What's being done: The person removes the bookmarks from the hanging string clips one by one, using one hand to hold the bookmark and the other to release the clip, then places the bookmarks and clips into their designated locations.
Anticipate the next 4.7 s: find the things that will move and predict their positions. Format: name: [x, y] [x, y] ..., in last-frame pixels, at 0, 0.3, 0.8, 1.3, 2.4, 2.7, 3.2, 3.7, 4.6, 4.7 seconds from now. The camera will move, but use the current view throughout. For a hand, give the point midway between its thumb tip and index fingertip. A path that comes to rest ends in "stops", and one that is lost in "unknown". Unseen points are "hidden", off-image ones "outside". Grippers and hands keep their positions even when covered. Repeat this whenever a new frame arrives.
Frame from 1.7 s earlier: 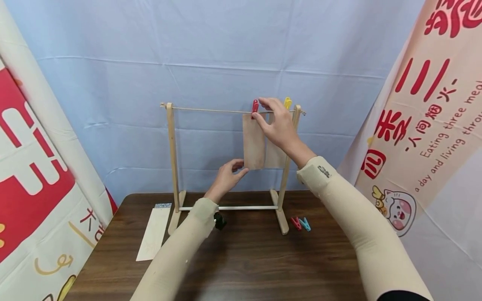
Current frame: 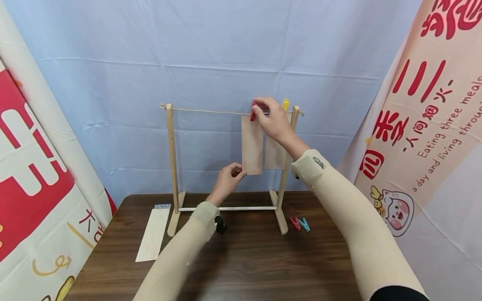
light wooden bookmark: [252, 145] [252, 146] [251, 146] [251, 147] [248, 149] [247, 149] [245, 152] [241, 153] [234, 158] [234, 159]
red plastic clothespin: [254, 112] [254, 112] [254, 113] [254, 114] [254, 113] [255, 110] [256, 110] [256, 110] [255, 120] [255, 122]
left hand: [252, 172] [252, 172] [251, 172] [249, 173] [246, 174] [245, 174] [244, 177] [241, 178] [234, 183] [234, 184]
right hand: [259, 104] [258, 105] [258, 108] [258, 109] [260, 107] [262, 106] [263, 105] [262, 107] [262, 119] [261, 121]

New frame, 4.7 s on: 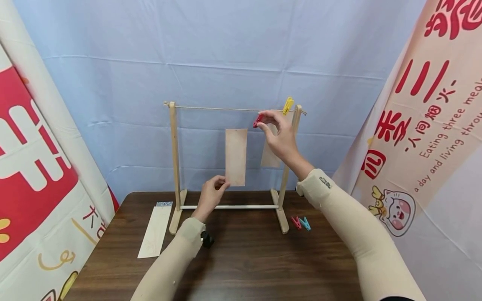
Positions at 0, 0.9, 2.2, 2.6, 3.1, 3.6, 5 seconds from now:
light wooden bookmark: [236, 157] [231, 165] [223, 172] [220, 175] [218, 179] [215, 185] [202, 199]
red plastic clothespin: [258, 121] [257, 145] [261, 164] [263, 172] [264, 180] [268, 185] [280, 201]
left hand: [236, 182] [231, 190] [223, 196] [220, 199] [218, 204] [215, 209] [199, 225]
right hand: [264, 120] [263, 144] [266, 163] [268, 171] [268, 180] [271, 186] [284, 201]

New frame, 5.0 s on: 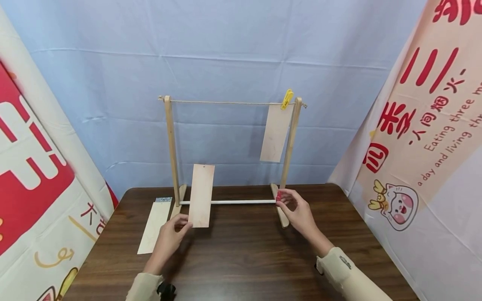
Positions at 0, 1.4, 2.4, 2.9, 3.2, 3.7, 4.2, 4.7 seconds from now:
light wooden bookmark: [201, 196] [173, 208] [151, 211] [147, 215] [147, 218] [147, 220] [148, 224] [150, 228]
red plastic clothespin: [279, 197] [291, 206] [297, 213] [298, 215] [299, 216] [301, 219] [301, 222] [302, 225]
left hand: [198, 221] [168, 235] [147, 239] [143, 242] [142, 243] [141, 244] [141, 246] [142, 248]
right hand: [284, 197] [295, 205] [303, 214] [304, 215] [305, 217] [307, 220] [307, 224] [308, 226]

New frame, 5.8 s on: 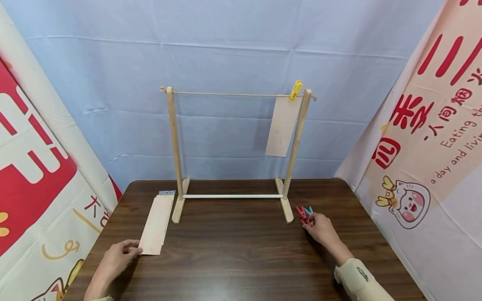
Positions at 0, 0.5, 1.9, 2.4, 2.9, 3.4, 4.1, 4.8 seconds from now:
left hand: [147, 244] [147, 245] [146, 244] [149, 237] [154, 232] [159, 228] [170, 222] [181, 216]
right hand: [311, 222] [312, 223] [313, 217] [313, 214] [310, 211] [309, 208] [310, 206] [306, 203]

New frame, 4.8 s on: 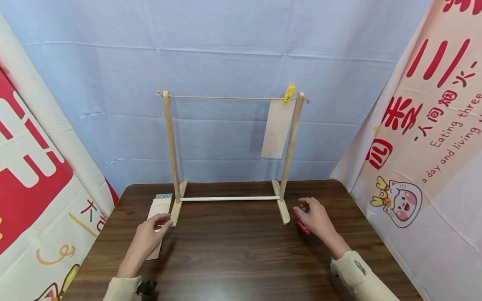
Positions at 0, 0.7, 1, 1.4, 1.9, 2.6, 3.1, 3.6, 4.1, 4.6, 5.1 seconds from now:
left hand: [177, 219] [184, 213] [188, 210] [192, 208] [198, 205] [205, 198] [210, 193] [214, 191] [220, 189] [230, 188] [236, 181]
right hand: [302, 204] [299, 199] [299, 197] [298, 194] [299, 190] [297, 181] [295, 174] [295, 167] [298, 156] [299, 149] [299, 142]

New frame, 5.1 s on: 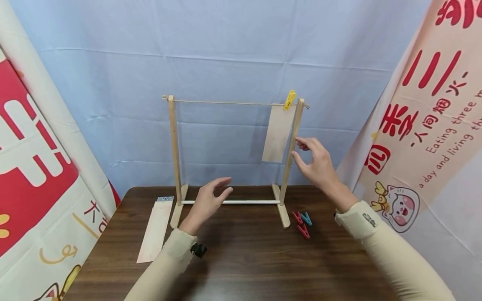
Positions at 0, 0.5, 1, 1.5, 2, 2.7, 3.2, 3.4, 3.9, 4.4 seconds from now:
left hand: [238, 184] [244, 179] [249, 174] [254, 171] [258, 168] [264, 162] [267, 161] [268, 159] [271, 159] [271, 161]
right hand: [299, 146] [299, 139] [299, 132] [303, 125] [306, 120] [306, 108] [304, 102] [304, 101] [302, 99] [297, 95]

